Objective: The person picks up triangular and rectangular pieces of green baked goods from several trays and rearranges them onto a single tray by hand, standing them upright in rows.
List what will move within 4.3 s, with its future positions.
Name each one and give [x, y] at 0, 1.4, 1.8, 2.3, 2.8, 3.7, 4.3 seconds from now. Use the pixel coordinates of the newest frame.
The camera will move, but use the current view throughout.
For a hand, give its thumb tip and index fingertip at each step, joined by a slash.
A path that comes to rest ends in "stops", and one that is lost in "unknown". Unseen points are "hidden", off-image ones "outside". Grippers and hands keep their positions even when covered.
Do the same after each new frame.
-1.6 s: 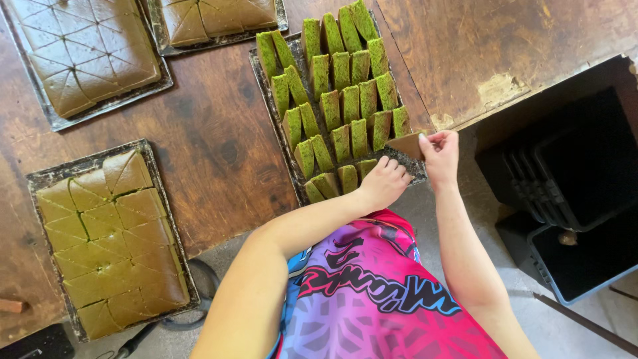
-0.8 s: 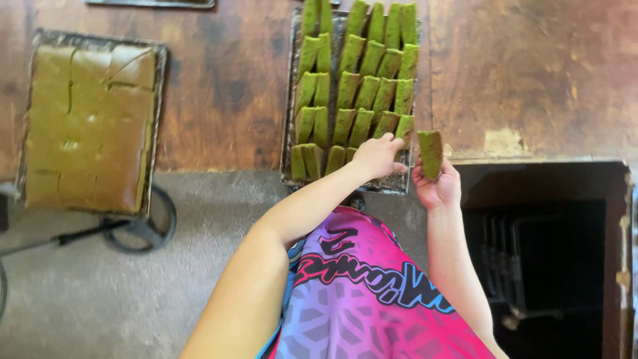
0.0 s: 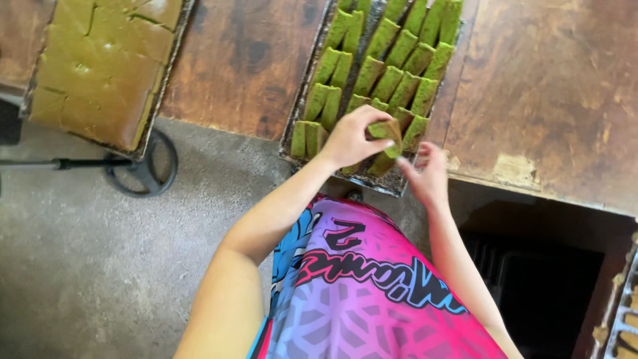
metal tray of upright green cake slices: [377, 90] [377, 90] [374, 94] [361, 88] [364, 89] [387, 71] [387, 71]
green cake wedge: [384, 131] [342, 138] stops
left hand: [391, 146]/[391, 123] [374, 166]/[382, 136] [292, 110]/[284, 108] [288, 111]/[291, 114] [289, 107]/[291, 110] [313, 55]/[308, 47] [470, 91]/[452, 64]
right hand: [401, 162]/[424, 146] [420, 196]/[422, 177] [415, 193]/[410, 195] [403, 189]/[401, 196] [503, 107]/[505, 116] [500, 62]/[508, 70] [446, 175]/[436, 174]

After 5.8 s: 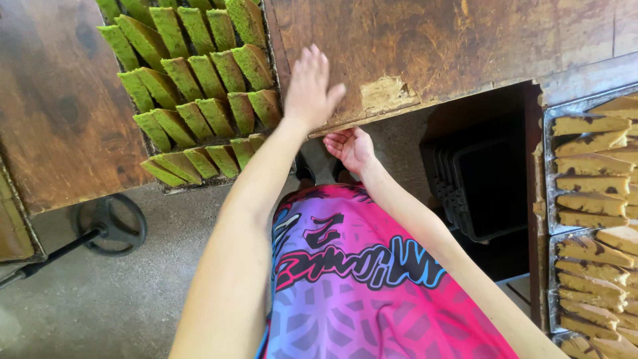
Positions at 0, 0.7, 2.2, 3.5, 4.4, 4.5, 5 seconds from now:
metal tray of upright green cake slices: [199, 90] [199, 90] [199, 90] [211, 53] outside outside outside
left hand: [343, 87]/[321, 53] [371, 163]/[370, 129] [32, 129]/[40, 125] [120, 105]/[138, 106] [344, 2]/[338, 1] outside outside
right hand: [352, 122]/[334, 129] [366, 121]/[349, 121] outside/[517, 10] [320, 154]/[323, 146] [527, 46]/[519, 42] [537, 38]/[528, 36] outside/[588, 8]

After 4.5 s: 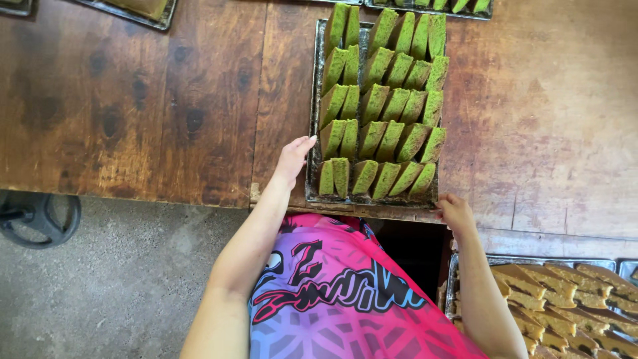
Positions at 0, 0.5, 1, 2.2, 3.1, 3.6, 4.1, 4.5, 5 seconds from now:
metal tray of upright green cake slices: [379, 113] [419, 102] [419, 115] stops
metal tray of brown-topped cut cake: [135, 9] [135, 9] [135, 9] [135, 9] outside outside outside [176, 13] [172, 77]
left hand: [313, 139]/[313, 137] [361, 132]/[362, 133] [342, 147]/[338, 143] [72, 226]/[76, 220] outside outside outside [107, 35]/[105, 48] [104, 109]/[97, 113]
right hand: [438, 201]/[434, 198] [478, 184]/[473, 193] [498, 187]/[501, 192] [242, 145]/[236, 115] [184, 47]/[190, 36] [205, 47]/[214, 43] [216, 37]/[220, 40] [227, 90]/[229, 88] [214, 161]/[217, 159]

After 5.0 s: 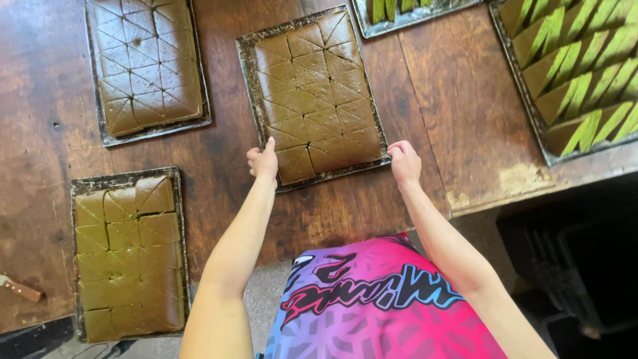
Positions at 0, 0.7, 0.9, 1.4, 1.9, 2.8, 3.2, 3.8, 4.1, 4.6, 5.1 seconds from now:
metal tray of brown-topped cut cake: [313, 98] [343, 159] [341, 147] stops
green cake wedge: [269, 58] [269, 58] [269, 58] [300, 124] [293, 117] [292, 103] [288, 97] stops
green cake wedge: [279, 45] [279, 45] [279, 45] [306, 108] [303, 96] [298, 91] stops
green cake wedge: [275, 86] [275, 86] [275, 86] [275, 86] [275, 86] [275, 86] [275, 86] [297, 133] [298, 132] stops
green cake wedge: [286, 72] [286, 72] [286, 72] [286, 72] [286, 72] [323, 138] [322, 131] [322, 131] [313, 126] [310, 121] [310, 121]
green cake wedge: [281, 113] [281, 113] [281, 113] [281, 113] [281, 113] [281, 113] [281, 113] [281, 113] [281, 113] [281, 113] [284, 136]
green cake wedge: [292, 99] [292, 99] [292, 99] [292, 99] [292, 99] [292, 99] [292, 99] [292, 99] [292, 99] [327, 163] [332, 154]
left hand: [273, 139]/[255, 149] [293, 213]/[286, 214] [285, 192]/[279, 186] [302, 129]/[296, 124] [294, 121]/[287, 119] [302, 121]/[289, 99] [287, 118]/[285, 115] [301, 137]/[291, 124] [305, 130]/[285, 121] [300, 133]/[286, 114] [323, 179]/[314, 162]
right hand: [393, 149]/[390, 148] [443, 200]/[447, 198] [399, 154]/[402, 150] [297, 113]/[305, 104] [306, 99]/[305, 89] [303, 142]/[312, 135] [318, 134]/[313, 127] [324, 130]/[318, 119] [316, 125]/[313, 109] [312, 168]/[318, 153] [334, 151]/[325, 139]

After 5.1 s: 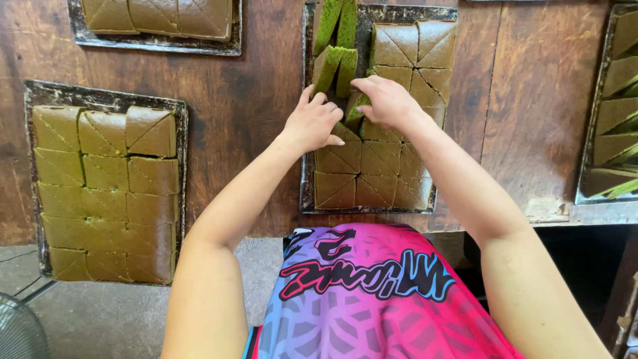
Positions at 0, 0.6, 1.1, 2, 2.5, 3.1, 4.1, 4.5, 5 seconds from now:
green cake wedge: [337, 132] [321, 103] [338, 106] [326, 103] stops
green cake wedge: [356, 110] [349, 111] [344, 102] stops
green cake wedge: [330, 163] [330, 163] [330, 163] [322, 147] [329, 140] stops
green cake wedge: [347, 153] [347, 153] [350, 150] [350, 144] [344, 138] stops
green cake wedge: [329, 185] [329, 185] [329, 185] [329, 185] [328, 184] [354, 166] [348, 181] [342, 179] [344, 186]
green cake wedge: [344, 198] [344, 198] [344, 198] [344, 198] [344, 198] [344, 198] [332, 188] stops
left hand: [339, 144]/[333, 119] [331, 110]/[312, 91] [340, 116]/[328, 87] [323, 157]/[321, 135] [335, 143]/[324, 122] [319, 160]/[310, 163] [329, 190]/[334, 161] [326, 176]/[334, 152] [324, 187]/[326, 150]
right hand: [361, 109]/[353, 87] [355, 111]/[352, 81] [332, 155]/[342, 137] [358, 145]/[351, 126] [330, 185]/[332, 168] [356, 176]/[364, 156] [345, 174]/[350, 158] [341, 177]/[343, 164] [346, 192]/[346, 161]

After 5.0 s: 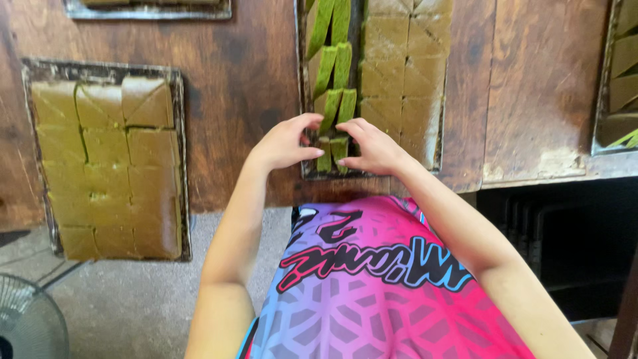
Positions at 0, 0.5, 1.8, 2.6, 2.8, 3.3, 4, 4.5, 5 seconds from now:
green cake wedge: [340, 153] [325, 148] stops
green cake wedge: [323, 155] [309, 149] stops
green cake wedge: hidden outside [370, 0] outside stops
green cake wedge: [394, 30] [394, 30] [394, 30] [375, 12] [375, 11] [374, 21] [382, 20] stops
green cake wedge: [378, 45] [378, 45] [378, 45] [378, 45] [363, 36] outside [358, 15] outside outside
green cake wedge: [391, 70] [391, 70] [391, 70] [391, 70] [391, 70] [391, 70] [373, 72] [382, 52] [384, 61]
green cake wedge: [375, 85] [375, 85] [375, 85] [375, 85] [375, 85] [375, 85] [375, 85] [373, 84] [369, 45]
left hand: [320, 155]/[319, 117] [296, 35]/outside outside [359, 3]/outside [361, 64]/[354, 33] [367, 2]/outside [345, 25]/outside [371, 101]/[362, 77] [379, 45]/[375, 19]
right hand: [343, 159]/[341, 127] outside outside [380, 28]/[371, 7] [381, 20]/outside [375, 24]/[372, 3] [357, 84]/[360, 57] [388, 66]/[386, 39] [390, 59]/[394, 39]

